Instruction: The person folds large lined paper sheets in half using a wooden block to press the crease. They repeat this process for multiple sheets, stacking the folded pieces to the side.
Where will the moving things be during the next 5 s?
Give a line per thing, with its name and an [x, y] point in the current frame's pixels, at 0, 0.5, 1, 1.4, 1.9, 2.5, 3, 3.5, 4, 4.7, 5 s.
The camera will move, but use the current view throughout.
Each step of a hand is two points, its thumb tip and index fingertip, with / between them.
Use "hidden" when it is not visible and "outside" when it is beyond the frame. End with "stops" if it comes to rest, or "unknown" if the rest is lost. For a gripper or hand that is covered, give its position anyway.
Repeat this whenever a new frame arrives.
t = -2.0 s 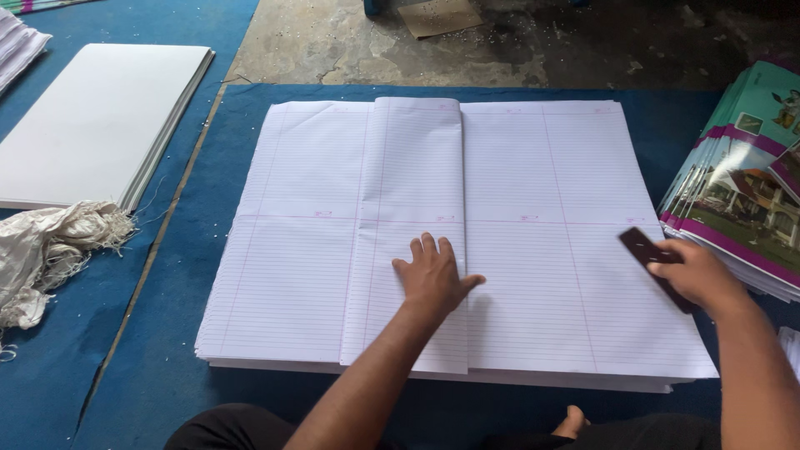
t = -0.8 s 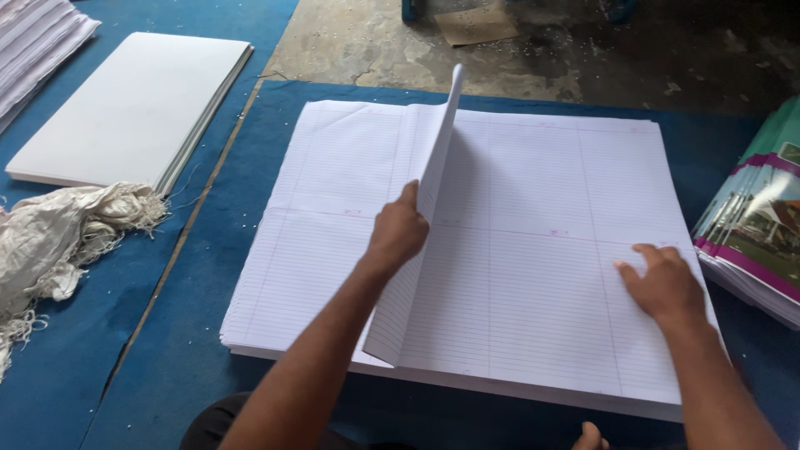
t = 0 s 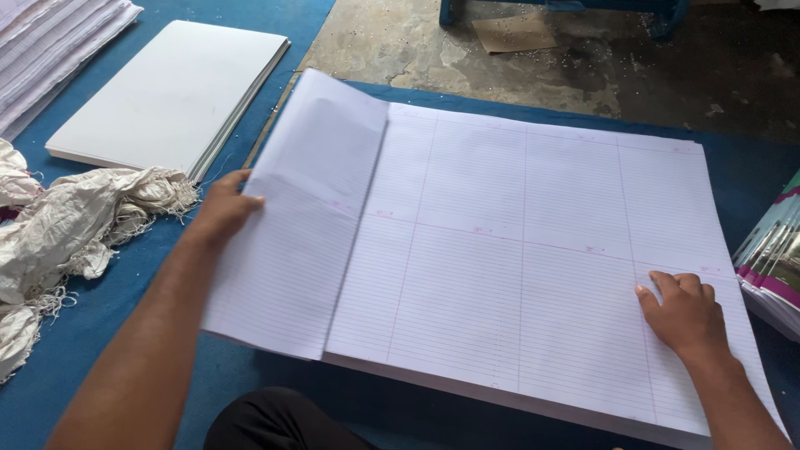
narrow folded bundle of lined paper: [300, 206] [229, 227] [203, 243] [219, 257] stops
left hand: [261, 198]/[256, 171] [177, 238]/[169, 213] [138, 257]/[138, 225] [169, 261]/[170, 237] [317, 225]/[321, 236] [498, 265]/[492, 267] [611, 324]/[608, 320] [616, 335]/[609, 326] [640, 358]/[632, 347] [640, 357]/[632, 336] [687, 360]/[669, 335]
right hand: [640, 291]/[656, 278] [640, 291]/[658, 276] [645, 292]/[664, 278] [646, 291]/[664, 277] [646, 295]/[662, 279] [732, 344]/[756, 331] [749, 368]/[768, 371] [747, 368]/[752, 367] [743, 368]/[748, 364] [761, 375]/[760, 378] [767, 419]/[762, 440]

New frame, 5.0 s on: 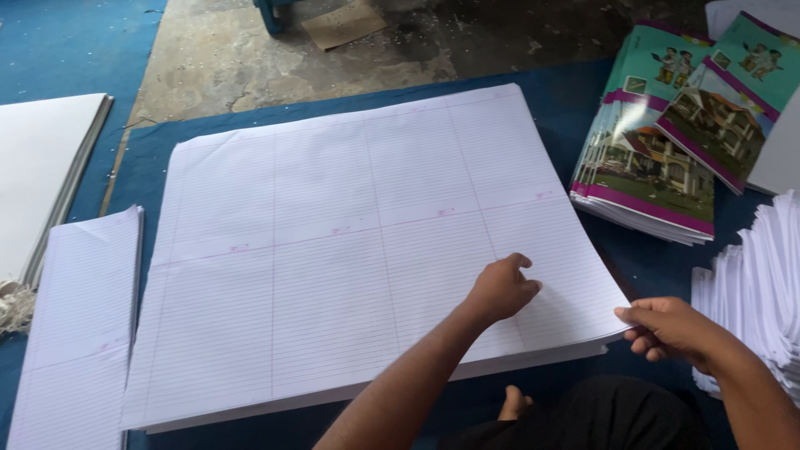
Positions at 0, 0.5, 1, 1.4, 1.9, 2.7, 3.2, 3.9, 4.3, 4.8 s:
left hand: [537, 286]/[524, 269] [582, 354]/[584, 305] [577, 353]/[583, 314] [580, 352]/[582, 309] [585, 349]/[581, 304] [572, 297]/[571, 282] [570, 282]/[565, 269] [513, 219]/[515, 223] [494, 208]/[504, 211] [486, 199]/[500, 202]
right hand: [618, 310]/[623, 328] [612, 312]/[610, 334] [614, 322]/[616, 336] [614, 318]/[611, 336] [609, 311]/[615, 307] [607, 314]/[612, 305] [610, 312]/[612, 331] [592, 334]/[610, 336] [594, 339]/[607, 337] [596, 338]/[602, 336]

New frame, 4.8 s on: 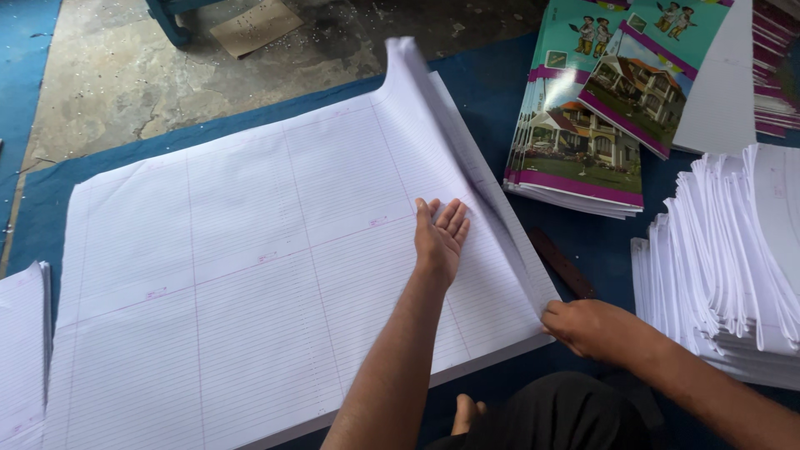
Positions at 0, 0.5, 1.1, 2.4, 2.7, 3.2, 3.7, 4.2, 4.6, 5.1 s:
left hand: [418, 205]/[438, 203] [433, 181]/[446, 186] [474, 185]/[462, 189] [469, 191]/[474, 195] [470, 191]/[472, 204] [473, 201]/[457, 172] [474, 187]/[472, 188] [471, 189]/[472, 203] [475, 200]/[467, 174] [486, 190]/[469, 188]
right hand: [547, 333]/[553, 330] [558, 331]/[561, 327] [567, 330]/[560, 325] stops

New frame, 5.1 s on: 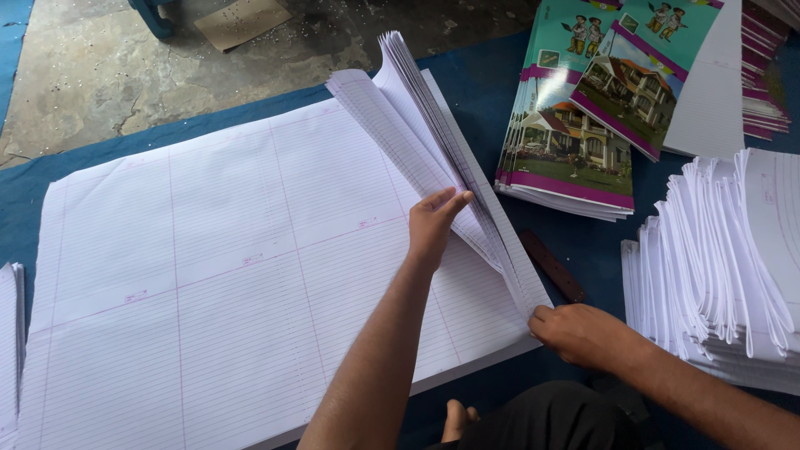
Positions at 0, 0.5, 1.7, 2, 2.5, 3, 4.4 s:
left hand: [471, 194]/[455, 192] [467, 194]/[455, 192] [469, 194]/[455, 195] [468, 196]/[454, 193] [462, 213]/[429, 179] [468, 195]/[456, 192] [442, 195]/[449, 207]
right hand: [549, 335]/[543, 330] [551, 334]/[544, 330] [550, 334]/[545, 331] [553, 332]/[546, 330] [551, 333]/[545, 331] [550, 333]/[542, 331] [464, 212]/[474, 225]

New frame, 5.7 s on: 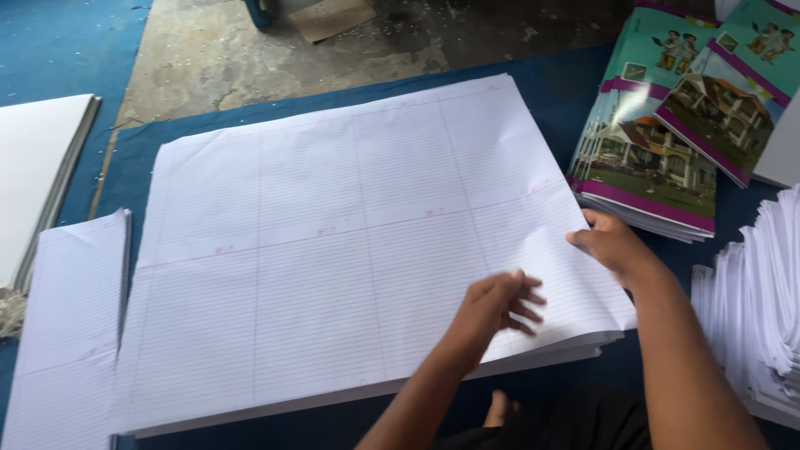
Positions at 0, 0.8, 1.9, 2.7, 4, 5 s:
batch of large lined paper sheets: [366, 228] [369, 230] [373, 232] [379, 220] [367, 218] [289, 52]
left hand: [518, 272]/[540, 292] [388, 351]/[401, 350] [102, 379]/[126, 372] [150, 270]/[142, 269] [144, 217]/[149, 224] [34, 202]/[48, 193]
right hand: [568, 235]/[564, 221] [577, 242]/[572, 232] [575, 242]/[583, 230] [553, 172]/[573, 157] [534, 138]/[567, 126] [538, 67]/[544, 67]

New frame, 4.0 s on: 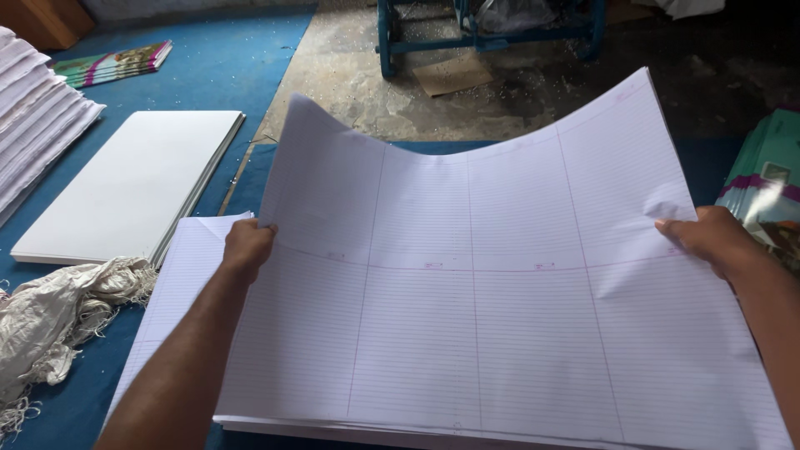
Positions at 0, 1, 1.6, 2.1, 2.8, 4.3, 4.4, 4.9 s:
batch of large lined paper sheets: [472, 270] [469, 116] [454, 259] [447, 238] [478, 166] [486, 273] stops
left hand: [275, 227]/[274, 234] [228, 205]/[235, 198] [256, 192]/[270, 197] [249, 169]/[259, 175] [207, 161]/[204, 172] [286, 243]/[272, 245] [281, 245]/[269, 244] [275, 255]/[264, 252]
right hand: [661, 225]/[700, 218] [707, 163]/[708, 163] [707, 154]/[700, 146] [726, 145]/[722, 145] [738, 111]/[761, 124] [676, 245]/[693, 242] [680, 246]/[691, 245] [686, 252]/[696, 249]

